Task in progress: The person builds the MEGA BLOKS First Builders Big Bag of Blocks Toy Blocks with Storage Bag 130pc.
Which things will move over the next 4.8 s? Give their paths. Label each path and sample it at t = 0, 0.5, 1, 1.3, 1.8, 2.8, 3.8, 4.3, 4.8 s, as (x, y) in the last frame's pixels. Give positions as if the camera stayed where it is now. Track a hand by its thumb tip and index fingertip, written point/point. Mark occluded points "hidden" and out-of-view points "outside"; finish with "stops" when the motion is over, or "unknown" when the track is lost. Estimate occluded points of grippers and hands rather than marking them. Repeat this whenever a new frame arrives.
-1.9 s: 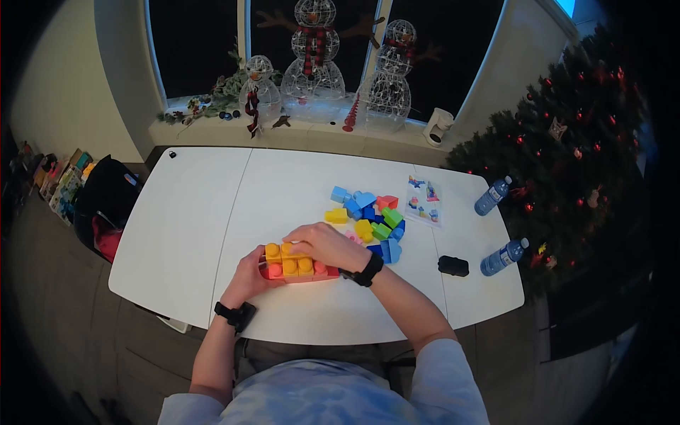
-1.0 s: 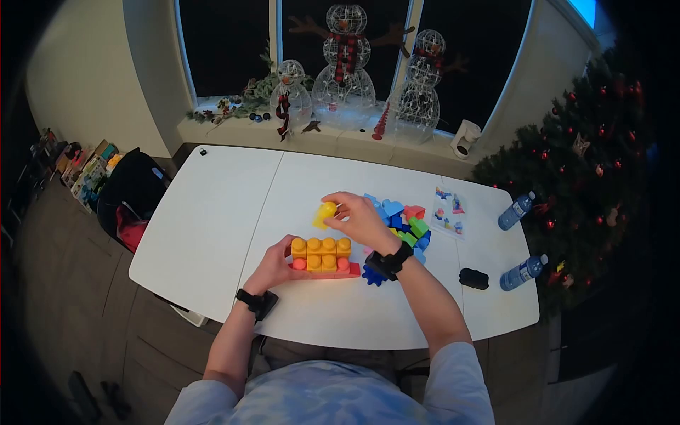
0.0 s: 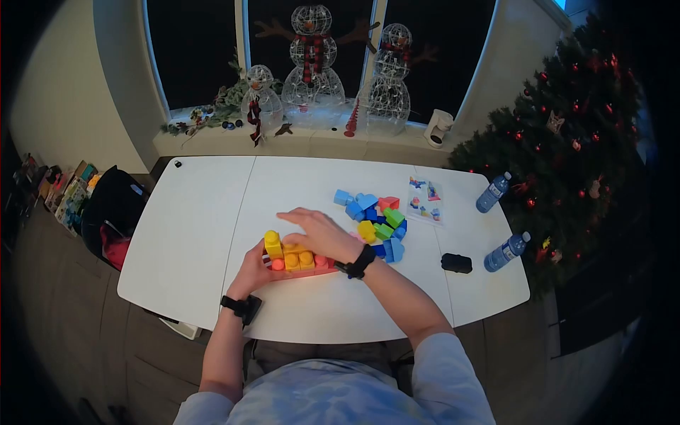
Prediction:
green block: (394, 218) (380, 213) (326, 216) stops
dark blue block: hidden hidden hidden (373, 216) (288, 232) (285, 237) stops
dark blue block: (371, 214) (371, 214) (371, 214) (371, 214) (371, 214) (367, 217) (302, 235) stops
left hand: (291, 271)/(279, 239) (291, 271)/(279, 238) (289, 272)/(278, 237) (290, 271)/(278, 237) (279, 255)/(273, 231) (279, 254)/(274, 233) (284, 250)/(278, 232) stops
right hand: (288, 237)/(282, 214) (380, 219)/(382, 206) (382, 212)/(381, 204) (385, 213)/(382, 210) (290, 239)/(286, 220) (365, 205)/(372, 197) (306, 242)/(301, 223) (305, 244)/(303, 226) (339, 211)/(348, 193)

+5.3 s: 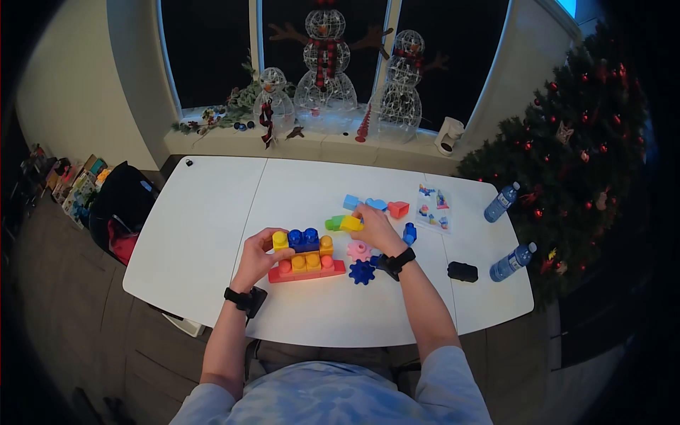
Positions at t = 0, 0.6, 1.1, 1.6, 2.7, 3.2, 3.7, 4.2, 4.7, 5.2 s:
yellow block: (352, 223) (326, 235) stops
green block: (334, 223) (334, 223) (334, 223) (335, 224) (279, 231) stops
dark blue block: (410, 228) (410, 228) (410, 228) (410, 228) (410, 228) (410, 228) (410, 228) (392, 226) (369, 228) (366, 233)
left hand: (293, 248)/(287, 231) (294, 249)/(288, 232) (296, 253)/(287, 227) (292, 282)/(281, 238) (289, 248)/(284, 230) (289, 248)/(283, 231) (288, 245)/(281, 227) (290, 245)/(282, 227) (294, 248)/(288, 231) (297, 248)/(290, 229)
right hand: (353, 230)/(355, 216) (324, 245)/(323, 229) (322, 250)/(320, 230) (342, 228)/(331, 215) (286, 240)/(286, 223) (286, 242)/(285, 224) (399, 214)/(407, 202) (389, 225)/(396, 217) (376, 232)/(379, 217) (372, 224)/(367, 218)

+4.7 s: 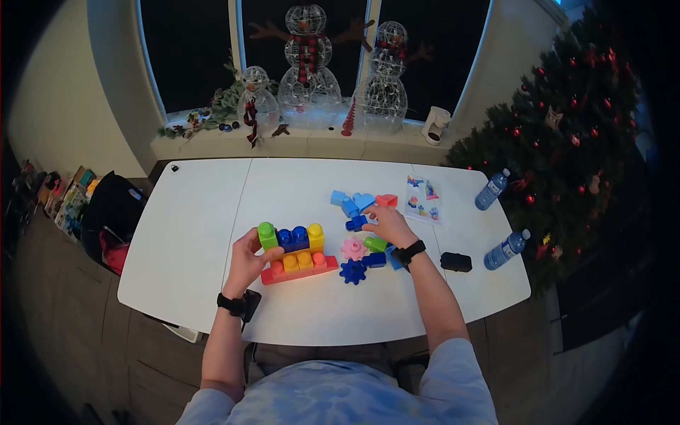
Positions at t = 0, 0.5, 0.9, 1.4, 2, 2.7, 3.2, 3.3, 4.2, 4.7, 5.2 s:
green block: (375, 243) (375, 243) (375, 243) (375, 243) (375, 243) (375, 243) (375, 243) (375, 243) (361, 229) (319, 214) (316, 223)
dark blue block: (357, 223) (355, 228) (294, 218) (282, 230) stops
dark blue block: (374, 259) (374, 259) (374, 259) (374, 259) (374, 259) (369, 252) (299, 226) stops
light blue gear-holder block: (393, 258) (393, 258) (393, 258) (393, 258) (392, 254) (386, 251) (376, 246) stops
right hand: (365, 226)/(368, 212) (361, 218)/(355, 213) (297, 221)/(298, 201) (287, 237)/(286, 219) (389, 264)/(398, 239) (374, 256)/(367, 243) (300, 236)/(297, 215) (301, 237)/(298, 216) (361, 221)/(367, 211) (321, 223)/(318, 202) (314, 235)/(315, 214)

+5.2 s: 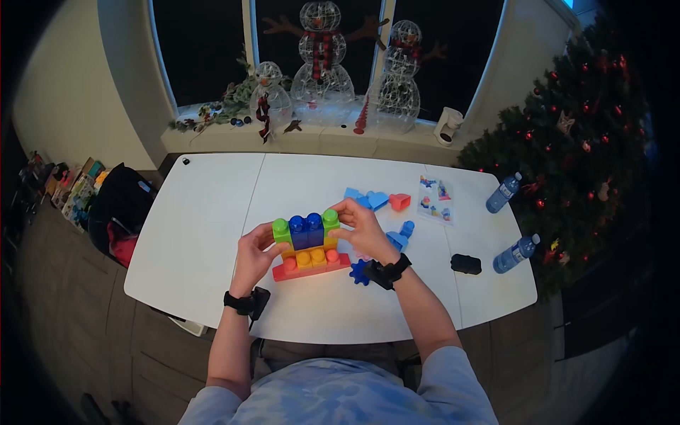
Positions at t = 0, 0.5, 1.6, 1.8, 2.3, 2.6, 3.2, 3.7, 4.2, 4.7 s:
block structure with red base: (309, 253) (309, 253) (306, 237) stops
yellow block: (287, 251) (287, 251) (283, 231) stops
yellow block: (330, 241) (330, 241) (327, 225) stops
green block: (282, 231) (282, 231) (280, 213) stops
green block: (330, 221) (331, 224) (327, 207) stops
dark blue block: (300, 242) (300, 242) (298, 225) stops
dark blue block: (316, 240) (316, 240) (313, 224) stops
dark blue block: (297, 225) (297, 225) (295, 208) (294, 215) stops
dark blue block: (314, 223) (314, 223) (310, 206) (312, 214) stops
light blue block: (364, 206) (364, 206) (371, 229) (351, 190) (292, 198) (291, 198) (293, 204) stops
light blue block: (407, 228) (407, 228) (407, 228) (407, 228) (407, 228) (407, 228) (407, 228) (357, 180) (310, 196) (310, 197)
left hand: (289, 243)/(281, 222) (305, 274)/(288, 230) (293, 244)/(278, 206) (292, 225)/(283, 193) (298, 219)/(290, 202) (298, 218)/(291, 201) (299, 212)/(290, 195) stops
right hand: (328, 232)/(330, 211) (347, 199)/(346, 178) (374, 231)/(373, 218) (350, 196)/(349, 170) (294, 202)/(287, 177) (295, 203)/(289, 178) (401, 215)/(407, 207) (357, 186)/(355, 168) (310, 203)/(304, 184) (313, 200)/(309, 177)

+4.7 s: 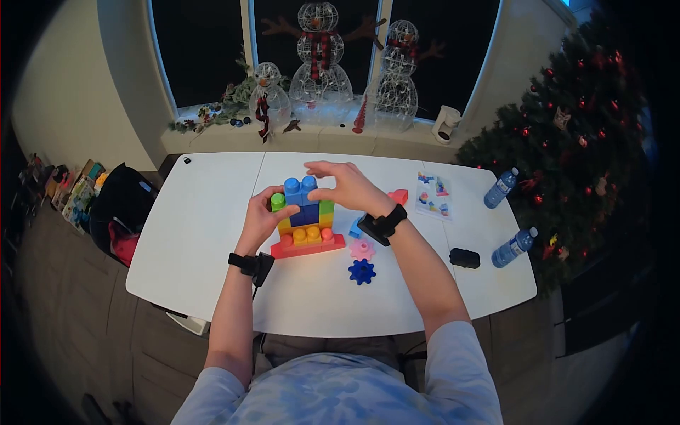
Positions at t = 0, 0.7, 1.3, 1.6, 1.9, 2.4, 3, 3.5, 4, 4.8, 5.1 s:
block structure with red base: (306, 229) (306, 228) (308, 230) (307, 228) (307, 229) (307, 230) (308, 230) (307, 230) (307, 230) (302, 207) (302, 187)
yellow block: (284, 223) (284, 223) hidden hidden hidden hidden hidden hidden hidden (281, 205) (283, 183)
yellow block: (326, 218) (326, 218) (326, 218) (326, 218) (326, 218) (326, 218) (326, 218) (326, 218) (326, 218) (320, 197) (317, 177)
green block: (278, 202) (278, 202) (278, 202) (278, 202) (278, 202) (278, 202) (278, 202) (278, 202) (278, 202) (277, 182) (280, 160)
green block: (327, 207) (327, 207) (327, 207) (327, 207) (327, 207) (327, 207) (327, 207) (327, 207) (327, 207) (320, 181) (318, 161)
dark blue block: (297, 219) (297, 219) (297, 219) (297, 219) (297, 219) (297, 219) (297, 219) (297, 219) (297, 219) (292, 200) (293, 180)
dark blue block: (312, 218) (312, 218) (312, 218) (312, 218) (312, 218) (312, 218) (312, 218) (312, 218) (312, 218) (306, 198) (306, 178)
dark blue block: (311, 209) (311, 209) (311, 209) (311, 209) (311, 209) (311, 209) (311, 209) (311, 209) (311, 209) (307, 187) (306, 168)
light blue block: (293, 191) (293, 191) (293, 191) (293, 191) (293, 191) (293, 191) (293, 191) (293, 191) (293, 191) (289, 179) (289, 158)
light blue block: (309, 190) (310, 197) (310, 197) (310, 197) (310, 197) (310, 197) (310, 197) (310, 197) (310, 197) (304, 177) (303, 157)
wide light blue sloped block: hidden (370, 212) (303, 167) (299, 177) (299, 179) (300, 182) (300, 182) (300, 182) (300, 182) (293, 162) (294, 142)
small pale blue block: (356, 229) (356, 229) (356, 229) (356, 229) (356, 229) (356, 229) (355, 234) (314, 141) (299, 160) (293, 140) (292, 120)
left hand: (298, 207)/(290, 188) (292, 226)/(275, 195) (307, 204)/(298, 182) (309, 201)/(297, 184) (309, 202)/(297, 185) (308, 203)/(298, 183) (308, 207)/(298, 188) (308, 210)/(298, 188) (307, 210)/(298, 189) (299, 190)/(292, 169) (300, 169)/(294, 152)
right hand: (312, 194)/(308, 171) (378, 213)/(365, 205) (288, 177)/(311, 155) (296, 181)/(304, 164) (298, 184)/(306, 169) (314, 177)/(313, 162) (345, 223)/(357, 215) (309, 146)/(313, 121) (295, 171)/(294, 145) (392, 219)/(395, 200) (398, 253)/(391, 226)

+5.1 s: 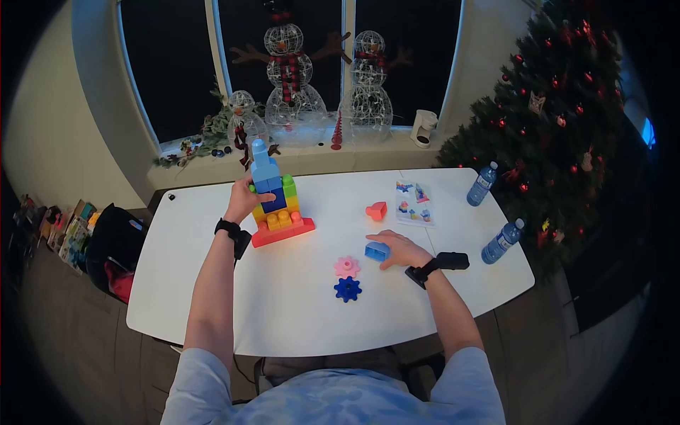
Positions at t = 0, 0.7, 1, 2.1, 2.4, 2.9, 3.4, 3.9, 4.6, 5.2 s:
light blue gear-holder block: (377, 251) (372, 262) (370, 256) (337, 249) (328, 244) hidden hidden hidden hidden hidden
dark blue gear: (347, 288) (347, 288) (349, 290) (324, 254) (317, 252) (296, 253) stops
pink gear: (346, 267) (346, 267) (346, 267) (346, 267) (346, 267) (346, 267) (347, 266) (351, 272) (344, 247) (344, 260)
coral red block: (376, 211) (376, 211) (376, 211) (376, 211) (376, 211) (374, 211) (369, 219) (374, 235) (358, 237) (352, 251)
left hand: (273, 196)/(267, 180) (320, 266)/(315, 251) (351, 294)/(355, 279) (318, 254)/(320, 243) (314, 255)/(313, 244) (294, 251)/(293, 239) (342, 267)/(344, 255) (349, 273)/(350, 261) (341, 252)/(336, 237) (326, 261)/(323, 244)
right hand: (381, 265)/(372, 239) (372, 264)/(359, 253) (359, 262)/(375, 241) (336, 254)/(338, 225) (327, 250)/(329, 225) (371, 212)/(375, 193) (369, 222)/(371, 210) (372, 220)/(372, 231) (356, 236)/(355, 229) (337, 254)/(343, 249)

